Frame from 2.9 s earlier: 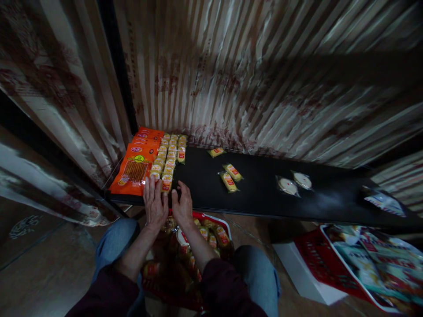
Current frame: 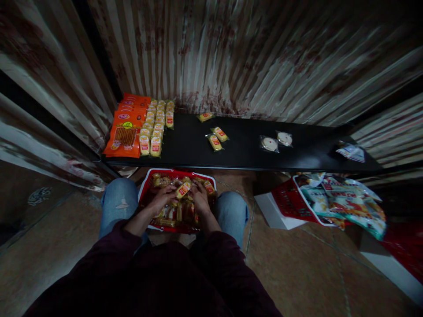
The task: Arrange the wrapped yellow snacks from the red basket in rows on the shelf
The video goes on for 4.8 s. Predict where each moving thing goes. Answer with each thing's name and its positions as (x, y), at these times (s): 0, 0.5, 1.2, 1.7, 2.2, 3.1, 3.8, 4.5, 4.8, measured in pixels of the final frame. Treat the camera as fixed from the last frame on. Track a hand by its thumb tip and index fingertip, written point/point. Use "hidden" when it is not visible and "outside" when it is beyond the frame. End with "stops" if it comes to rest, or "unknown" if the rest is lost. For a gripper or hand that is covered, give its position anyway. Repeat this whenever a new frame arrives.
yellow wrapped snack with red label: (183, 189) (184, 187) (185, 182) (186, 180) (188, 176) (184, 177) (184, 177) (186, 177) (188, 176)
left hand: (180, 194)/(178, 191) (179, 194)/(177, 190) (180, 190)/(178, 189) (183, 187)/(180, 186) (184, 186)/(183, 186) (183, 184)/(184, 182) (183, 185)/(183, 181) (187, 186)/(183, 185) (183, 184)/(185, 182)

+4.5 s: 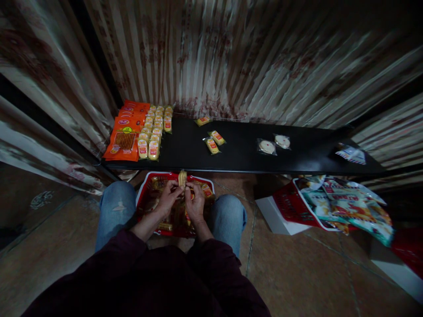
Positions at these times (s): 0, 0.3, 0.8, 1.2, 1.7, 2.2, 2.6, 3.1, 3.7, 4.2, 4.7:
yellow wrapped snack with red label: (182, 180) (184, 179) (184, 172) (182, 160) (179, 151) (175, 139) (172, 133) (169, 130) stops
left hand: (183, 188)/(179, 187) (179, 186)/(181, 185) (179, 186)/(182, 177) (176, 175)/(178, 163) (177, 164)/(178, 154) (173, 151)/(174, 144) (171, 142)/(173, 137) (172, 138)/(172, 133) stops
right hand: (189, 189)/(185, 185) (184, 188)/(186, 181) (186, 181)/(185, 174) (183, 168)/(185, 161) (179, 159)/(180, 152) (175, 146)/(176, 141) (174, 139)/(174, 134) (173, 136)/(171, 129) (175, 138)/(172, 132) (175, 137)/(175, 126) (173, 135)/(171, 126)

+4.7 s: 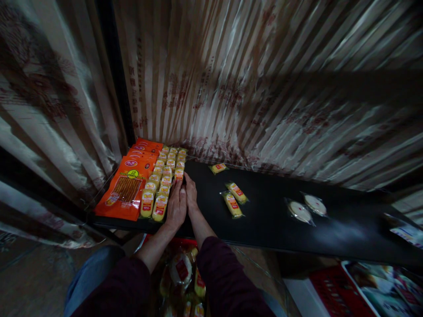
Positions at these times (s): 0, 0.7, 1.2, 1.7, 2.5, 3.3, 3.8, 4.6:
yellow wrapped snack with red label: hidden hidden hidden hidden hidden (158, 256) (158, 254) (173, 270)
left hand: (183, 191)/(182, 180) (184, 191)/(184, 181) (185, 191)/(184, 182) (188, 198)/(190, 187) (182, 257)/(188, 240) (154, 262)/(152, 252) (156, 260)/(154, 250) (169, 276)/(171, 263)
right hand: (184, 184)/(182, 173) (185, 186)/(183, 176) (186, 188)/(183, 177) (191, 195)/(187, 185) (184, 240)/(180, 222) (162, 296)/(160, 269) (163, 292)/(164, 265) (180, 279)/(177, 277)

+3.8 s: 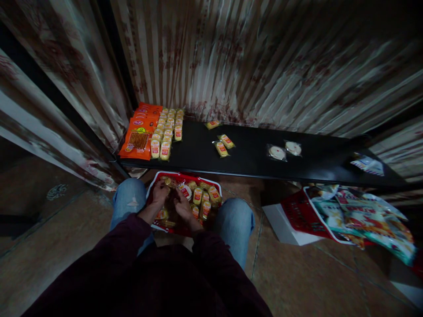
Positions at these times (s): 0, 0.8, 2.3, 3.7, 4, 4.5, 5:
yellow wrapped snack with red label: (169, 182) (179, 189) (185, 191) (184, 188) (183, 189) stops
left hand: (168, 186)/(166, 181) (177, 190)/(178, 185) (182, 193)/(181, 190) (184, 192)/(184, 190) (181, 190)/(180, 189) (180, 189)/(182, 188) (180, 190)/(183, 191)
right hand: (174, 200)/(174, 188) (185, 193)/(183, 192) unknown

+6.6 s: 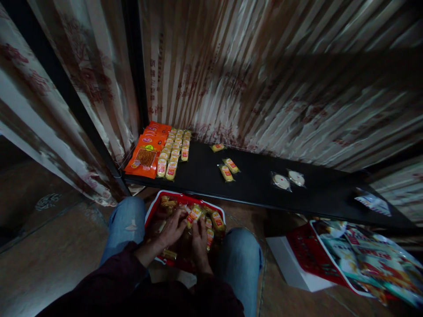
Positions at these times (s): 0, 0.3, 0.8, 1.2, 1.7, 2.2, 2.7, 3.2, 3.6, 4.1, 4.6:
yellow wrapped snack with red label: (194, 216) (193, 213) (193, 208) (193, 192) (193, 173) (191, 165) (189, 163) (187, 159) stops
left hand: (186, 221)/(189, 215) (186, 218)/(187, 216) (186, 215)/(188, 212) (186, 202)/(188, 197) (187, 185)/(190, 177) (187, 176)/(188, 170) (186, 175)/(188, 167) (188, 170)/(189, 165) (188, 169)/(189, 164) (189, 169)/(187, 163) (189, 168)/(187, 161)

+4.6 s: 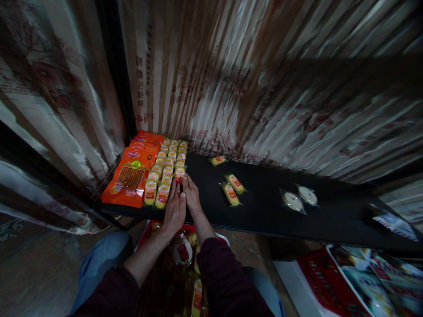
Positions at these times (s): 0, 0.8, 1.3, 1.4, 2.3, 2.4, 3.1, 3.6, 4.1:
yellow wrapped snack with red label: hidden hidden hidden hidden (156, 231) (158, 229) (165, 233) (178, 267) (186, 265)
left hand: (183, 193)/(181, 181) (189, 210)/(192, 199) (185, 235)/(192, 220) (185, 238)/(192, 223) (159, 241)/(156, 227) (158, 239)/(154, 225) (163, 240)/(162, 230) (168, 282)/(174, 265) (171, 291)/(179, 274)
right hand: (185, 177)/(182, 173) (193, 198)/(188, 190) (192, 230)/(185, 214) (191, 237)/(185, 217) (179, 280)/(171, 265) (175, 272)/(168, 256) (170, 257)/(168, 240) (189, 294)/(182, 266) (193, 279)/(192, 266)

